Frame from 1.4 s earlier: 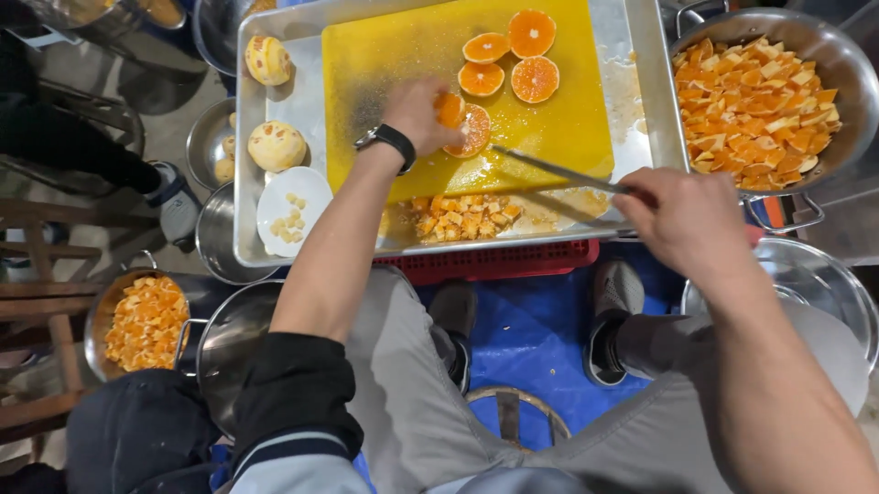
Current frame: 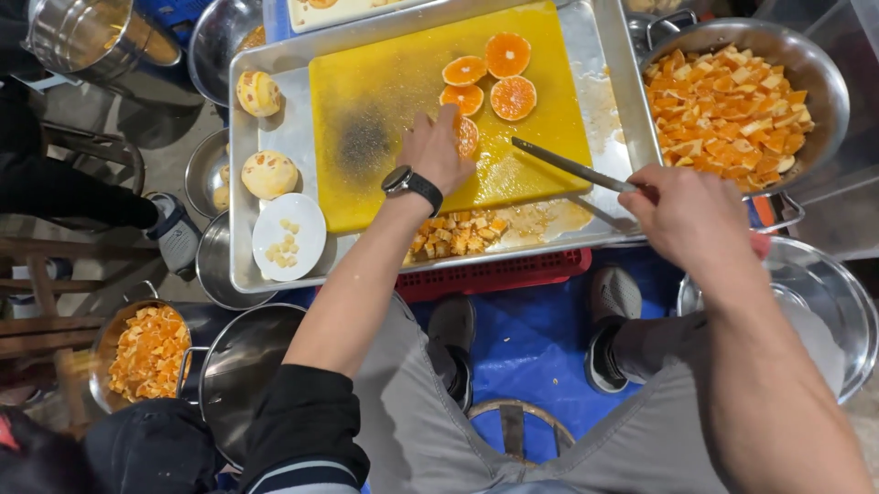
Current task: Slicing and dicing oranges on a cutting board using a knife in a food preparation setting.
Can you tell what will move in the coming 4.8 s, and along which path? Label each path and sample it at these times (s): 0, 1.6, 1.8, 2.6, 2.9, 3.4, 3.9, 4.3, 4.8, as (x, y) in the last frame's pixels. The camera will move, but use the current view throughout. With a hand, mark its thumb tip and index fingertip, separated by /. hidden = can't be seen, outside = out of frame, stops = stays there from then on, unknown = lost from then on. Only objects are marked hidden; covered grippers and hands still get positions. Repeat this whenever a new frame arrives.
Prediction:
knife with red handle: (584, 170) (627, 265) (618, 196) (499, 153) (474, 161) (472, 173) (434, 148) (495, 207) (424, 159)
stack of orange slices: (461, 136) hidden outside outside stops
orange half: (461, 99) (461, 99) (461, 99) (423, 118) (431, 156) (438, 152) stops
right hand: (632, 201)/(638, 191) (678, 304)/(669, 297) (650, 238)/(661, 217) (532, 188)/(530, 186) (510, 208)/(513, 196) (505, 215)/(508, 204) (474, 185)/(477, 185) (526, 251)/(534, 243) (464, 198)/(470, 195)

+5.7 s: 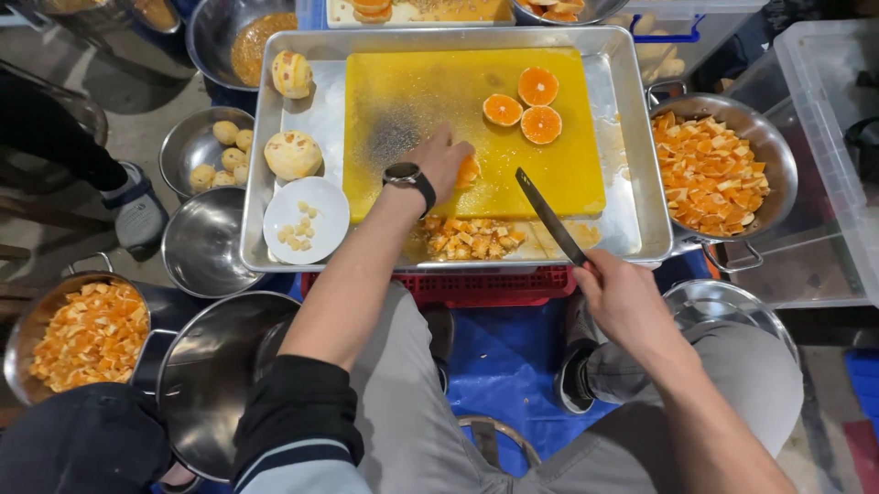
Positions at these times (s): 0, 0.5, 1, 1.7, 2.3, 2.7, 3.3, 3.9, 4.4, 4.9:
knife with red handle: (555, 224) (507, 179) (501, 189) (507, 207) (484, 178) (496, 202) (610, 170) (615, 175) (498, 165) (577, 165)
orange half: (464, 169) (471, 164) (467, 162) (469, 158) (479, 159) (473, 156) (504, 146) hidden hidden hidden
orange half: (541, 125) (541, 125) (541, 125) (541, 125) (541, 125) (541, 125) (541, 125) (543, 115) (436, 111) (489, 169)
pile of diced orange pieces: hidden hidden hidden hidden hidden hidden hidden (515, 172) (497, 154) (552, 136)
left hand: (444, 182)/(469, 157) (475, 183)/(461, 149) (476, 179)/(460, 149) (472, 179)/(460, 152) (466, 175)/(461, 158) (461, 174)/(454, 155) (502, 164)/(499, 133) (542, 126)/(527, 91) (449, 133)/(421, 113) (483, 189)/(481, 149)
right hand: (576, 274)/(581, 263) (524, 224)/(529, 225) (520, 233)/(525, 228) (530, 248)/(535, 254) (510, 224)/(512, 226) (523, 246)/(528, 243) (621, 224)/(623, 214) (630, 228)/(630, 228) (524, 210)/(521, 212) (612, 204)/(606, 196)

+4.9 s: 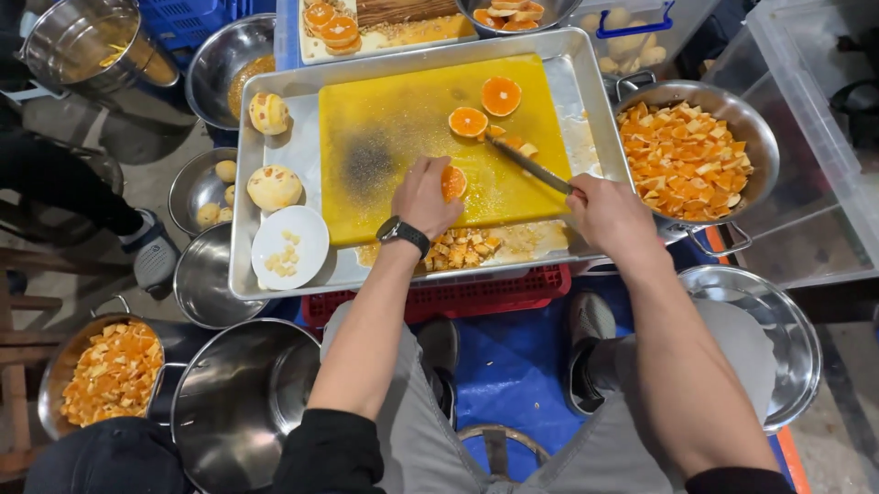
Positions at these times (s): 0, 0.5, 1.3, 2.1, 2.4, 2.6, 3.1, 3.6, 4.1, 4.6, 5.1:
knife with red handle: (536, 169) (473, 197) (486, 219) (511, 236) (526, 235) (518, 204) (489, 191) (479, 192) (481, 192) (464, 193) (551, 161)
orange half: (450, 182) (440, 186) (440, 178) (442, 178) (452, 183) (468, 173) (463, 173) (463, 169) (467, 167) (463, 170) hidden
left hand: (449, 202)/(443, 163) (445, 200)/(435, 173) (443, 198)/(431, 178) (434, 201)/(430, 173) (431, 199)/(455, 169) (455, 196)/(456, 166) (466, 191)/(457, 168) (468, 187)/(457, 166) (465, 191)/(454, 167) (460, 187)/(455, 175) (455, 190)/(440, 170)
right hand: (572, 203)/(568, 196) (507, 234)/(505, 228) (517, 262)/(523, 264) (546, 284)/(552, 279) (551, 282)/(558, 272) (536, 248)/(544, 249) (512, 233)/(516, 232) (508, 239)/(514, 244) (503, 237)/(511, 240) (498, 241)/(500, 240) (570, 213)/(578, 209)

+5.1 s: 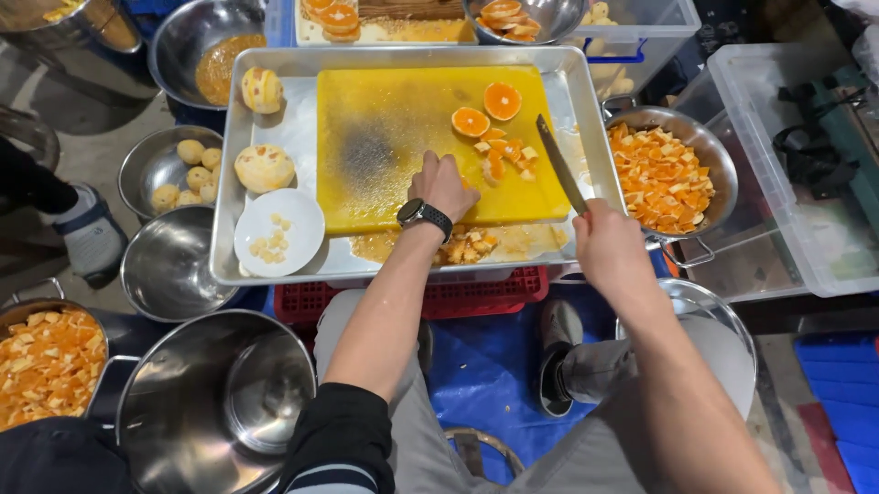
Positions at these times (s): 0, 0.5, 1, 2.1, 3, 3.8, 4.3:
knife with red handle: (563, 172) (572, 189) (546, 191) (488, 189) (495, 213) (437, 156) (529, 231)
orange half: (470, 122) (485, 112) (457, 128) (451, 161) (448, 166) (451, 161) (455, 173)
left hand: (466, 193)/(451, 173) (495, 122)/(496, 102) (465, 133)/(454, 114) (452, 184)/(446, 157) (445, 184)/(439, 171) (442, 183)/(441, 173) (427, 179)/(461, 151)
right hand: (579, 222)/(585, 219) (596, 228)/(588, 225) (578, 230)/(572, 228) (514, 229)/(515, 224) (523, 255)/(525, 256) (470, 197)/(471, 195) (553, 280)/(555, 269)

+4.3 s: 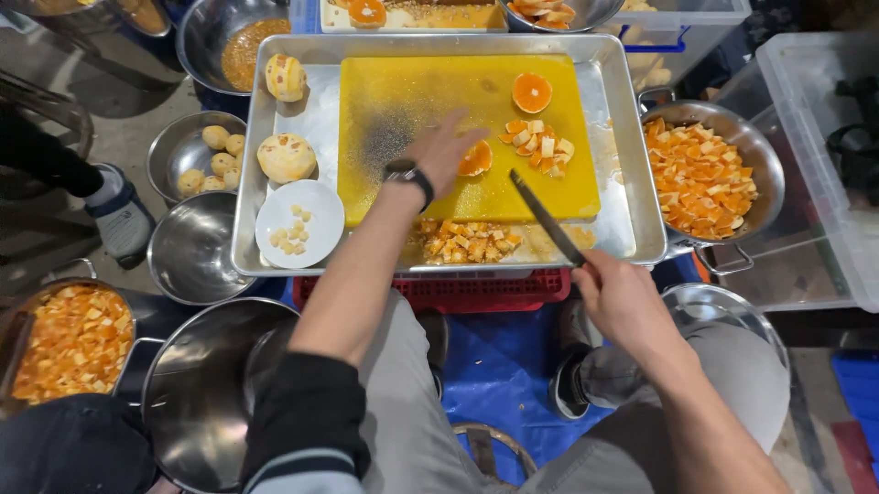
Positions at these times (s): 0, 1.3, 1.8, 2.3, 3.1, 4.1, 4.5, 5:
knife with red handle: (551, 224) (505, 187) (516, 209) (508, 191) (508, 196) (597, 143) (531, 160) (480, 188)
orange half: (532, 93) (532, 93) (532, 93) (532, 93) (532, 93) (521, 74) (450, 106) (439, 163)
left hand: (444, 164)/(481, 135) (481, 180)/(468, 158) (479, 177)/(466, 163) (476, 185)/(468, 164) (475, 181)/(471, 171) (520, 84)/(514, 56) (455, 104)/(440, 91) (437, 162)/(422, 157)
right hand: (575, 276)/(577, 265) (529, 233)/(530, 230) (544, 252)/(547, 255) (533, 238)/(536, 238) (537, 239)/(539, 240) (621, 194)/(612, 198) (560, 197)/(552, 204) (510, 230)/(511, 229)

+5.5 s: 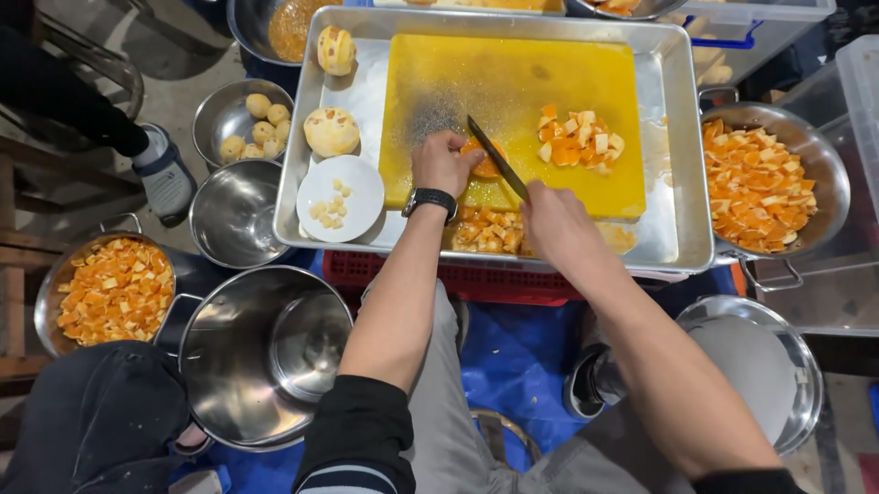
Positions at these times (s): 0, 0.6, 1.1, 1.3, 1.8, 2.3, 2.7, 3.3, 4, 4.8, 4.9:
knife with red handle: (500, 162) (499, 185) (546, 225) (583, 234) (560, 189) (543, 196) (529, 166) (537, 199) (543, 209) (652, 161) (630, 158)
orange half: (482, 158) (480, 153) (482, 152) (490, 161) (518, 162) (516, 159) (517, 162) (512, 161) (514, 161) hidden hidden
pile of diced orange pieces: (578, 140) (578, 140) (578, 140) (578, 140) (578, 140) (578, 140) (578, 140) (578, 140) (578, 140) (596, 147) (599, 145)
left hand: (478, 157)/(463, 148) (471, 156)/(461, 149) (454, 151)/(458, 136) (463, 165)/(495, 133) (511, 185)/(499, 156) (513, 182)/(505, 158) (512, 180)/(508, 160) (506, 185)/(499, 154) (502, 184)/(501, 161) (591, 137)/(553, 106) (602, 136)/(568, 109)
right hand: (531, 210)/(532, 212) (525, 227)/(526, 229) (578, 273)/(582, 272) (608, 289)/(609, 285) (577, 235)/(577, 236) (560, 241)/(562, 241) (547, 216)/(549, 220) (555, 248)/(558, 248) (569, 254)/(568, 252) (644, 208)/(644, 209) (629, 208)/(627, 207)

